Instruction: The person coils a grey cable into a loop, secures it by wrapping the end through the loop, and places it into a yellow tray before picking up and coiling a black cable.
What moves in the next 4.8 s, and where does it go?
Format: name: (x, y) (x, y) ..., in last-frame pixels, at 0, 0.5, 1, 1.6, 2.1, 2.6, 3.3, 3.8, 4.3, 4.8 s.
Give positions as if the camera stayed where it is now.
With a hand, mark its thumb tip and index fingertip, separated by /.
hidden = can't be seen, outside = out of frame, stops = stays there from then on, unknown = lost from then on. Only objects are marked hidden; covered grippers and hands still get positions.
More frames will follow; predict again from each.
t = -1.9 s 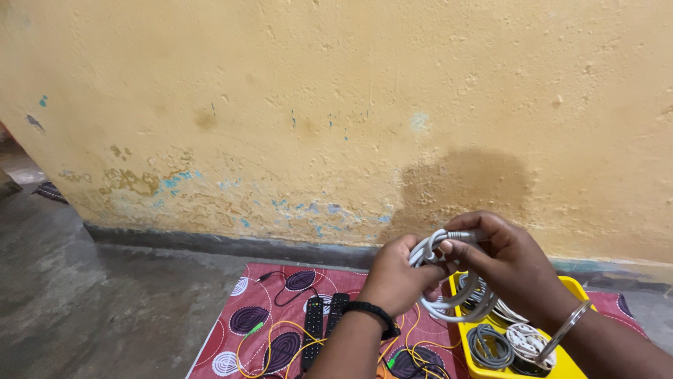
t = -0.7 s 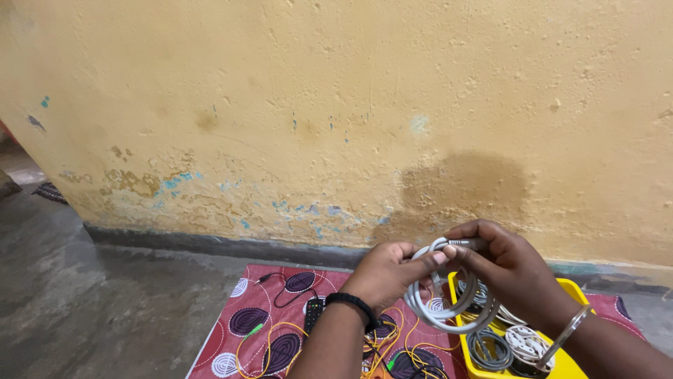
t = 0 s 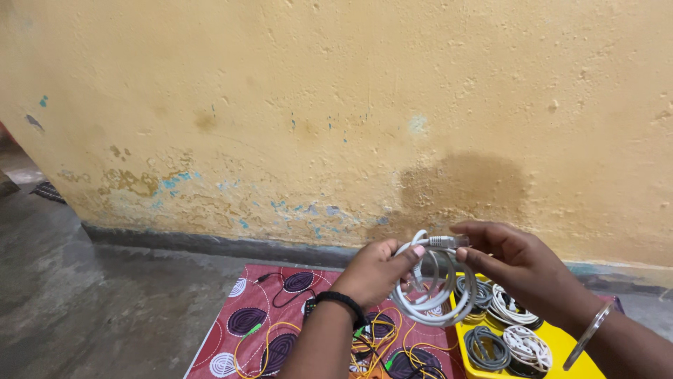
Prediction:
grey coiled ethernet cable: (433, 280) (441, 279) (448, 273) (455, 274) (456, 276) (457, 277) (463, 273) (474, 268) stops
left hand: (421, 252)/(414, 267) (422, 247)/(424, 263) (428, 244)/(429, 257) (439, 247)/(445, 262) (447, 258)/(448, 265) (448, 262)/(448, 264) (421, 244)/(433, 251) (431, 246)/(432, 243) (436, 254)/(441, 252) (462, 266)/(458, 246)
right hand: (467, 254)/(452, 233) (458, 256)/(438, 261) (463, 231)/(450, 251) (500, 209)/(480, 257) (478, 221)/(464, 246) (475, 223)/(466, 252) (485, 216)/(480, 250) (499, 202)/(496, 252) (500, 203)/(490, 242) (496, 209)/(484, 240)

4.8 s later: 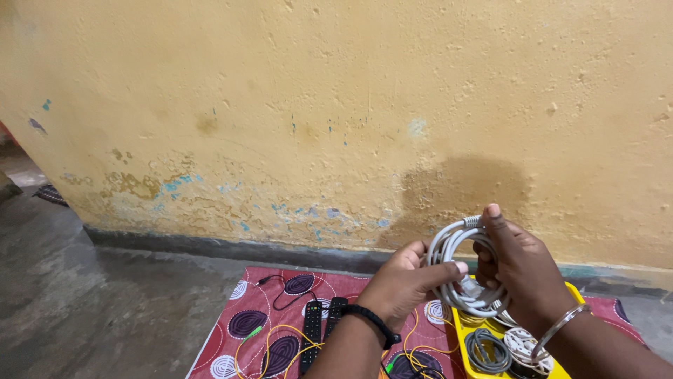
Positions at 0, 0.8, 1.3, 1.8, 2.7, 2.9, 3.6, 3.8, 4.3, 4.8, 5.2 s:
grey coiled ethernet cable: (469, 267) (469, 265) (471, 254) (465, 251) (432, 266) (436, 265) (403, 251) (404, 250) (419, 253) (423, 255) (424, 256)
left hand: (461, 267)/(456, 247) (482, 278)/(465, 234) (440, 227)/(438, 235) (395, 223)/(410, 234) (373, 214)/(405, 237) (379, 212)/(409, 235) (341, 211)/(374, 230) (340, 211)/(374, 229) (363, 208)/(391, 228) (362, 208)/(397, 230) (363, 210)/(399, 230)
right hand: (494, 210)/(483, 241) (496, 209)/(482, 241) (499, 199)/(489, 231) (492, 196)/(483, 224) (469, 215)/(445, 238) (475, 213)/(449, 232) (411, 274)/(424, 299) (408, 273)/(410, 298) (423, 265)/(420, 307) (422, 262)/(418, 256) (424, 260)/(432, 250)

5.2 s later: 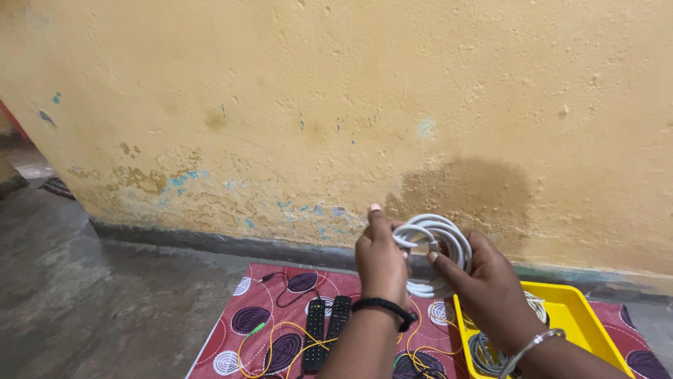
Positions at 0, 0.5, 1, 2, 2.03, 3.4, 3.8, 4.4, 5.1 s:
grey coiled ethernet cable: (432, 256) (420, 256) (443, 276) (432, 271) (431, 271) (456, 263) (454, 265) (454, 267) (455, 271)
left hand: (373, 208)/(408, 229) (359, 209)/(390, 229) (396, 212)/(420, 243) (368, 203)/(385, 230) (366, 203)/(384, 230) (441, 236)/(442, 252) (442, 254)/(432, 241) (439, 259)/(443, 252) (441, 261)/(450, 250)
right hand: (432, 260)/(440, 250) (460, 239)/(439, 235) (455, 237)/(435, 243) (434, 258)/(429, 234) (434, 258)/(428, 233) (462, 241)/(456, 224) (461, 242)/(456, 227) (460, 247)/(456, 229) (457, 247)/(456, 233)

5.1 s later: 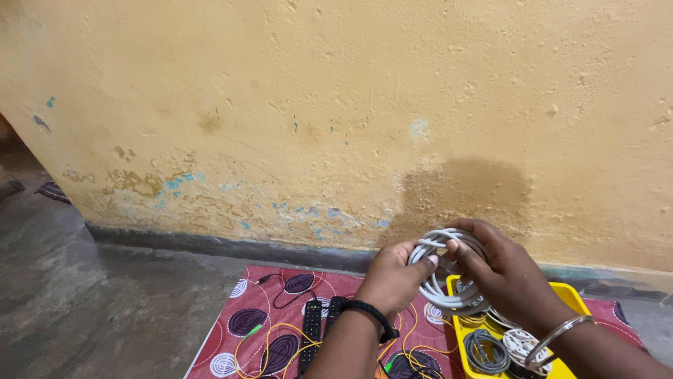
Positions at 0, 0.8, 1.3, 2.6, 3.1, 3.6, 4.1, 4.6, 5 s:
grey coiled ethernet cable: (449, 270) (451, 275) (450, 278) (462, 266) (468, 264) (463, 260) (458, 260) stops
left hand: (435, 260)/(444, 249) (441, 262)/(440, 256) (439, 261)/(428, 247) (412, 228)/(399, 228) (401, 225)/(407, 229) (412, 237)/(431, 244) (407, 229)/(439, 242) (438, 241)/(447, 244) (438, 241)/(446, 240)
right hand: (451, 246)/(450, 231) (453, 251)/(442, 237) (439, 275)/(436, 237) (468, 243)/(458, 240) (482, 235)/(465, 241) (474, 232)/(460, 231) (469, 238)/(462, 232) (481, 231)/(457, 239) (482, 230)/(458, 234)

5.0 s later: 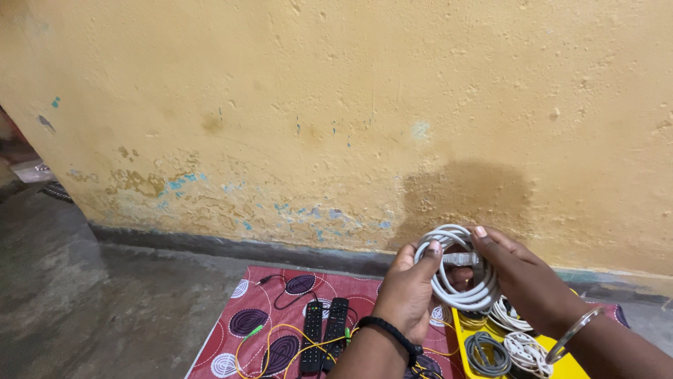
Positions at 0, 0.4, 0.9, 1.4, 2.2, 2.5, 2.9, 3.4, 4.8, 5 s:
grey coiled ethernet cable: (455, 266) (452, 267) (452, 269) (451, 272) (451, 273) (445, 273) (440, 270) (447, 268) (490, 324) (482, 327)
left hand: (437, 243)/(445, 243) (437, 241)/(438, 238) (437, 242)/(436, 244) (443, 248)/(439, 249) (445, 246)/(442, 244) (434, 245)/(433, 245) (418, 243)/(425, 249) (415, 240)/(425, 243) (474, 312)/(474, 316) (467, 314)/(469, 320)
right hand: (481, 232)/(457, 237) (473, 266)/(454, 234) (472, 247)/(450, 238) (472, 250)/(452, 238) (468, 247)/(449, 242) (468, 244)/(448, 242) (469, 245)/(445, 239) (482, 260)/(463, 246) (513, 325)/(505, 315) (503, 328)/(497, 320)

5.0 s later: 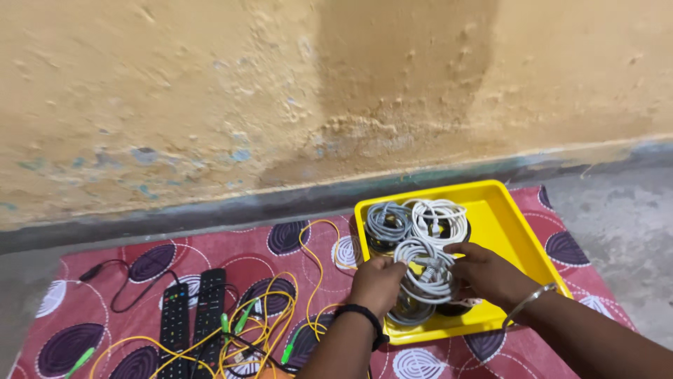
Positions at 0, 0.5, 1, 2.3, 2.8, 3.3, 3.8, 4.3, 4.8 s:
grey coiled ethernet cable: (426, 271) (427, 280) (422, 277) (429, 283) (429, 285) (430, 282) (431, 282) stops
small white coiled cable: (463, 295) (463, 295) (463, 295) (463, 295) (463, 295) (466, 271) (467, 280) (475, 288) (475, 288)
left hand: (405, 261)/(409, 266) (410, 275)/(401, 277) (426, 294)/(405, 255) (426, 310)/(405, 260) (437, 308)/(415, 256) (441, 311)/(435, 262) (438, 309)/(436, 264) (448, 284)/(423, 237) (444, 263)/(409, 228)
right hand: (452, 265)/(443, 253) (450, 272)/(444, 261) (435, 297)/(424, 249) (442, 315)/(423, 251) (476, 266)/(459, 233) (466, 283)/(453, 262) (464, 283)/(454, 258) (454, 262)/(444, 232) (453, 269)/(439, 232)

